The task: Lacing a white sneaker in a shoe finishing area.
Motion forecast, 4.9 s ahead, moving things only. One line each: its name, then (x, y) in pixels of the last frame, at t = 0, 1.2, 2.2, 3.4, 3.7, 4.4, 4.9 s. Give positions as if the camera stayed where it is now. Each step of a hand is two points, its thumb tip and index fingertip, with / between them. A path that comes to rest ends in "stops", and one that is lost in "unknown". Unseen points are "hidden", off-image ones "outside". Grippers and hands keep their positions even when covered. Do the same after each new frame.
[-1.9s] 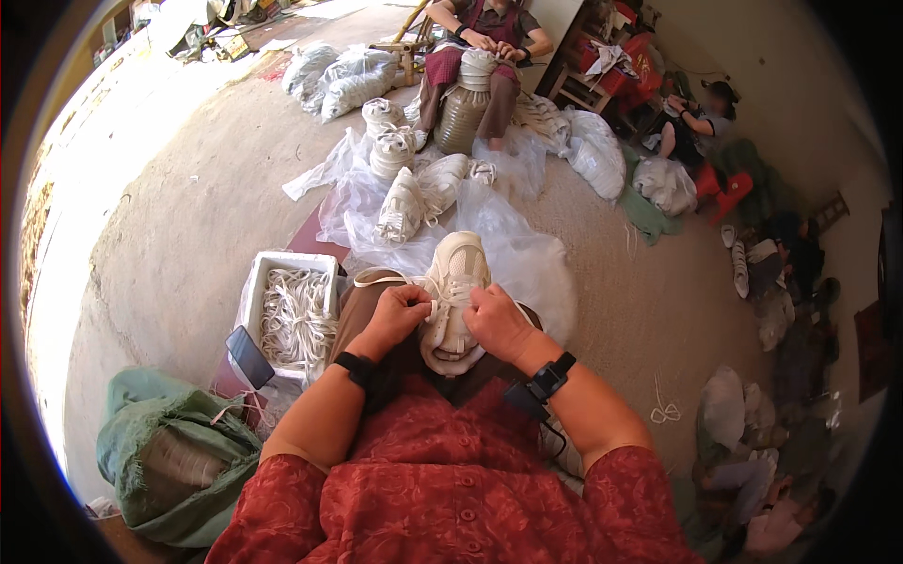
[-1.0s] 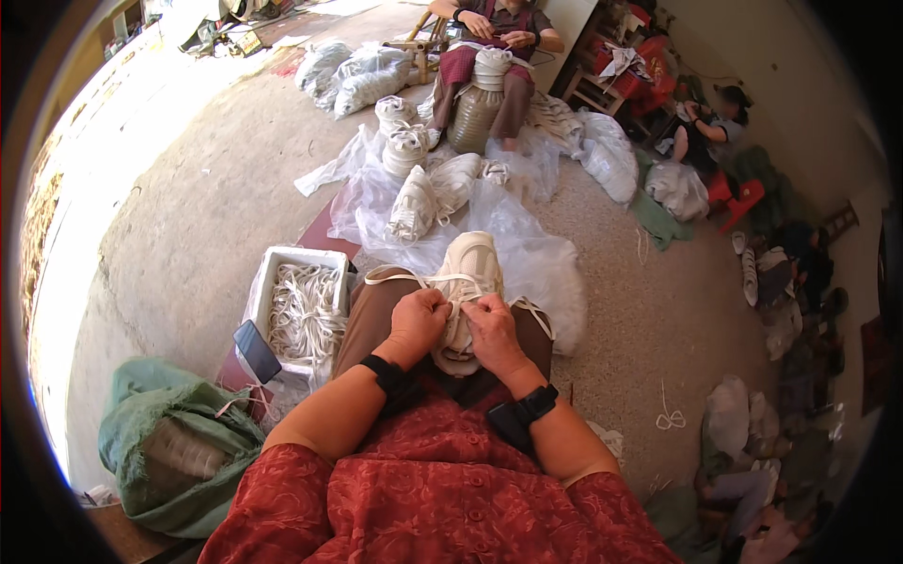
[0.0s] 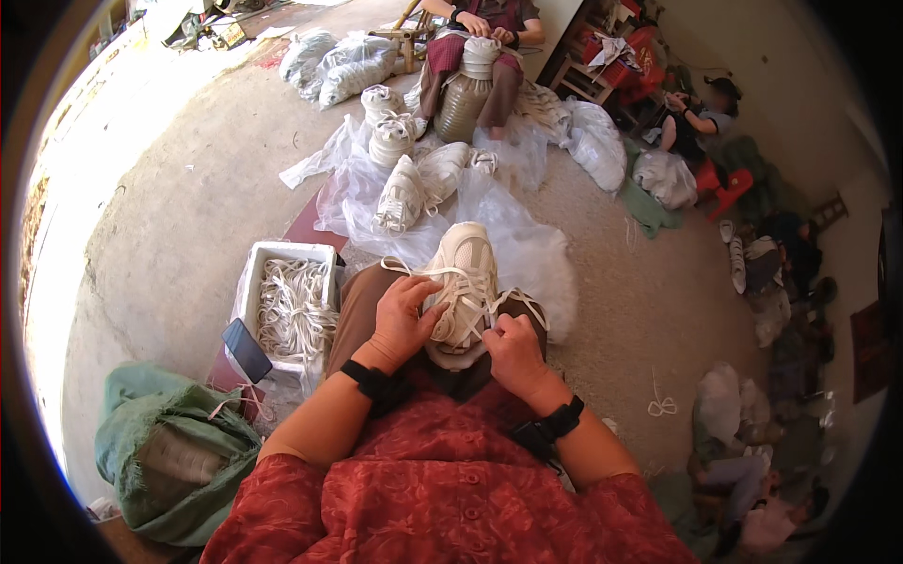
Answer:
left hand: (438, 305)/(439, 286) (439, 310)/(435, 312) (450, 307)/(451, 304) (465, 310)/(465, 308) (484, 312)/(491, 310) (449, 339)/(448, 338) (452, 318)/(454, 308)
right hand: (491, 342)/(491, 341) (473, 303)/(469, 298) (489, 298)/(487, 297) (494, 299)/(492, 300) (488, 296)/(486, 295) (478, 307)/(476, 307) (476, 305)/(476, 302)

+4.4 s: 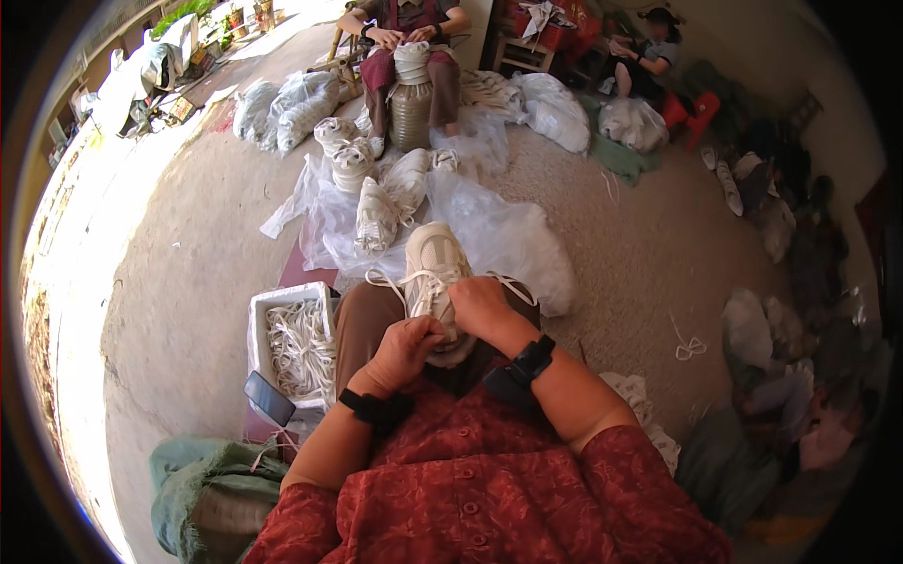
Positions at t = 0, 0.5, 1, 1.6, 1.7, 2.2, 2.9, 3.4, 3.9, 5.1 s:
left hand: (437, 339)/(435, 337) (435, 318)/(434, 308) (435, 304)/(431, 303) (411, 284)/(410, 289) (406, 284)/(404, 290) (225, 368)/(225, 371) (415, 303)/(406, 297) (413, 284)/(413, 286) (415, 291)/(417, 299) (399, 300)/(395, 307)
right hand: (460, 302)/(459, 302) (457, 300)/(457, 297) (451, 301)/(450, 297) (443, 304)/(441, 299) (453, 295)/(452, 292) (608, 321)/(610, 323) (471, 286)/(474, 284) (475, 284)/(482, 287) (471, 283)/(474, 301) (455, 292)/(462, 300)

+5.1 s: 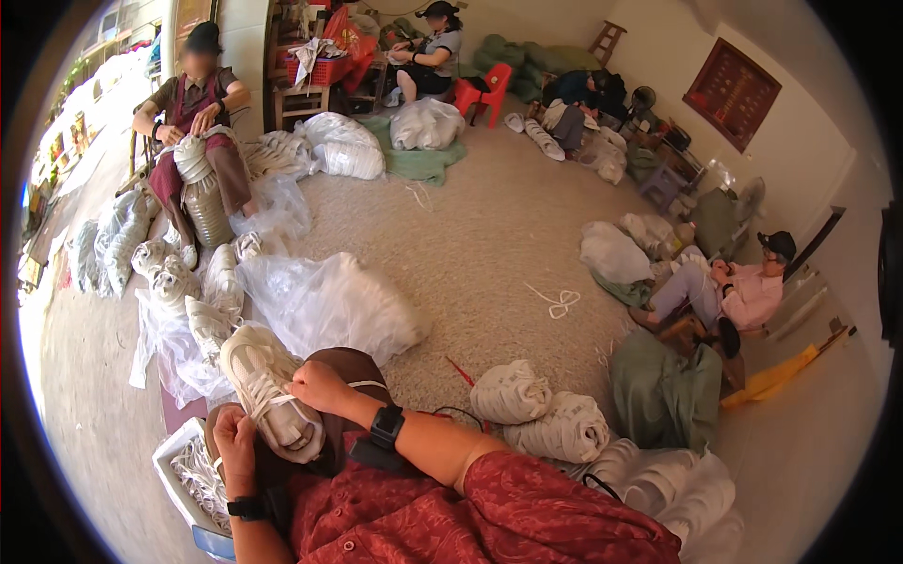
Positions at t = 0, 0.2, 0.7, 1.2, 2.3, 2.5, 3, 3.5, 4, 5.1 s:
left hand: (246, 417)/(246, 426) (242, 418)/(243, 431) (211, 451)/(203, 453) (256, 416)/(248, 404) (256, 410)/(245, 403) (252, 419)/(240, 416) (258, 419)/(259, 410) (263, 414)/(264, 401) (263, 420)/(260, 415) (267, 411)/(263, 402)
right hand: (288, 386)/(299, 389) (280, 386)/(291, 392) (386, 356)/(386, 347) (304, 391)/(291, 378) (293, 389)/(282, 373) (300, 392)/(287, 379) (299, 391)/(292, 375) (290, 391)/(298, 386) (306, 386)/(302, 382) (288, 387)/(296, 387)

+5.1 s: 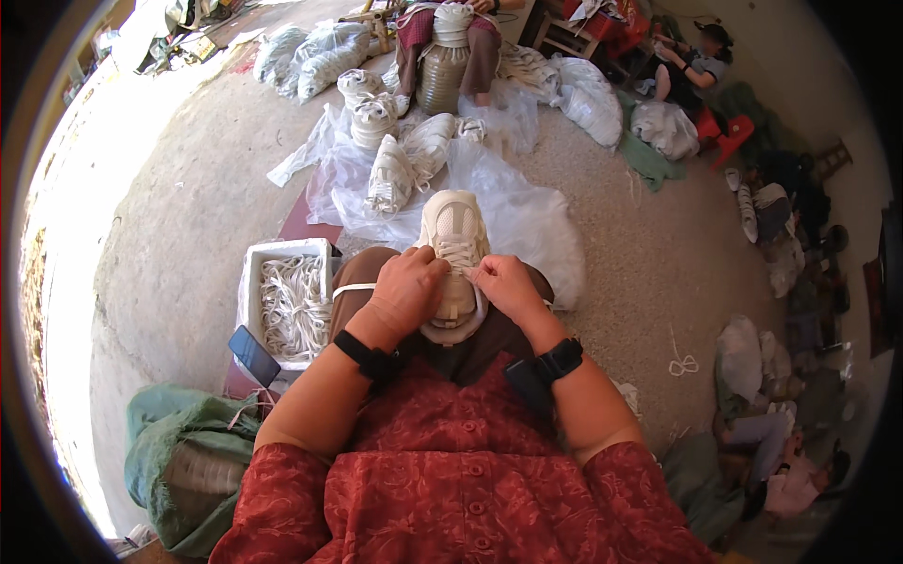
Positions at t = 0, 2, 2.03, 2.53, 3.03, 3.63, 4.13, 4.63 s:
white shoelace: (457, 261) (435, 262) (435, 264) (439, 263) (448, 258) (450, 264) (455, 257) (455, 266)
left hand: (436, 282)/(439, 273) (427, 274)/(421, 261) (428, 274)/(421, 262) (431, 279)/(425, 264) (434, 280)/(429, 266) (439, 283)/(444, 258) (442, 267)/(446, 250) (450, 272)/(458, 266)
right hand: (471, 275)/(477, 279) (441, 275)/(442, 272) (439, 275)/(439, 272) (454, 260)/(456, 259) (470, 233)/(469, 234) (468, 282)/(466, 279) (475, 246)/(474, 240) (462, 271)/(463, 268)

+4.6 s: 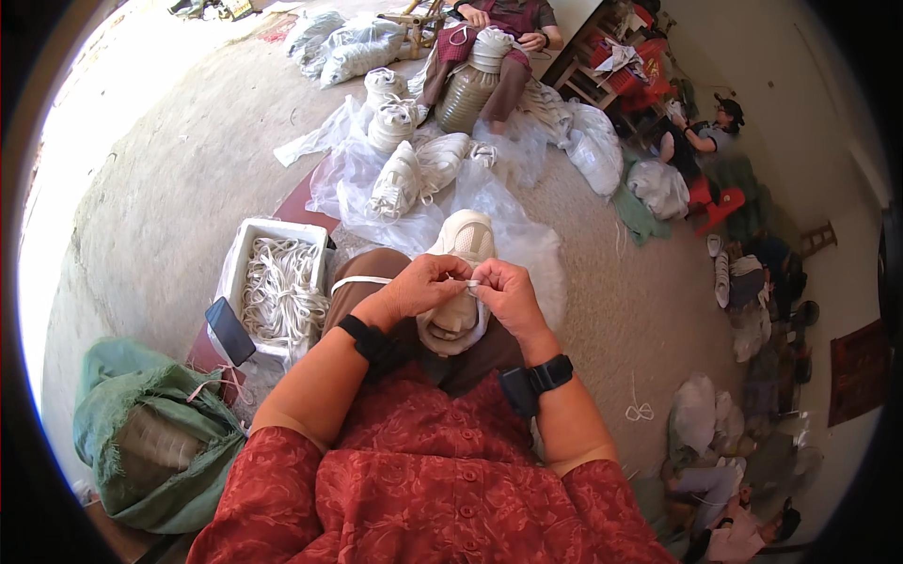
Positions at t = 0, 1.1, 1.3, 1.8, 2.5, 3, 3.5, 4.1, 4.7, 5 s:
left hand: (462, 287)/(469, 282) (439, 289)/(438, 284) (438, 277)/(437, 261) (447, 272)/(439, 269) (421, 276)/(411, 277) (449, 300)/(447, 275) (436, 285)/(436, 272) (431, 278)/(429, 280) (406, 279)/(403, 278) (342, 274)/(337, 271)
right hand: (473, 288)/(475, 285) (534, 323)/(534, 330) (553, 341)/(553, 343) (544, 332)/(544, 321) (479, 315)/(483, 304) (476, 314)/(484, 297) (482, 313)/(487, 307) (475, 301)/(477, 302) (470, 318)/(487, 291) (497, 339)/(503, 341)

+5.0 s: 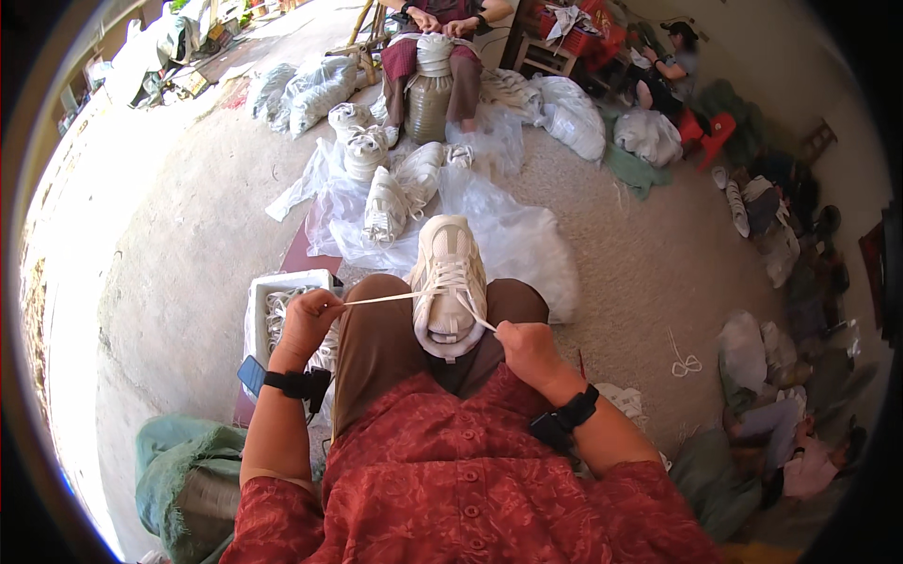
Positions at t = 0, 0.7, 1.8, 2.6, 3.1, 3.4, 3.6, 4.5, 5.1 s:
left hand: (341, 309)/(336, 308) (237, 397)/(237, 397) (418, 298)/(414, 303) (417, 296)/(411, 301) (424, 293)/(419, 300) (424, 290)/(424, 294) (429, 287)/(430, 291) (425, 304)/(425, 301) (408, 313)/(402, 315)
right hand: (500, 334)/(506, 334) (629, 363)/(630, 369) (472, 293)/(483, 297) (467, 291)/(474, 290) (479, 297)/(478, 287) (472, 299)/(470, 294) (458, 310)/(460, 307) (437, 315)/(443, 315) (552, 310)/(553, 322)

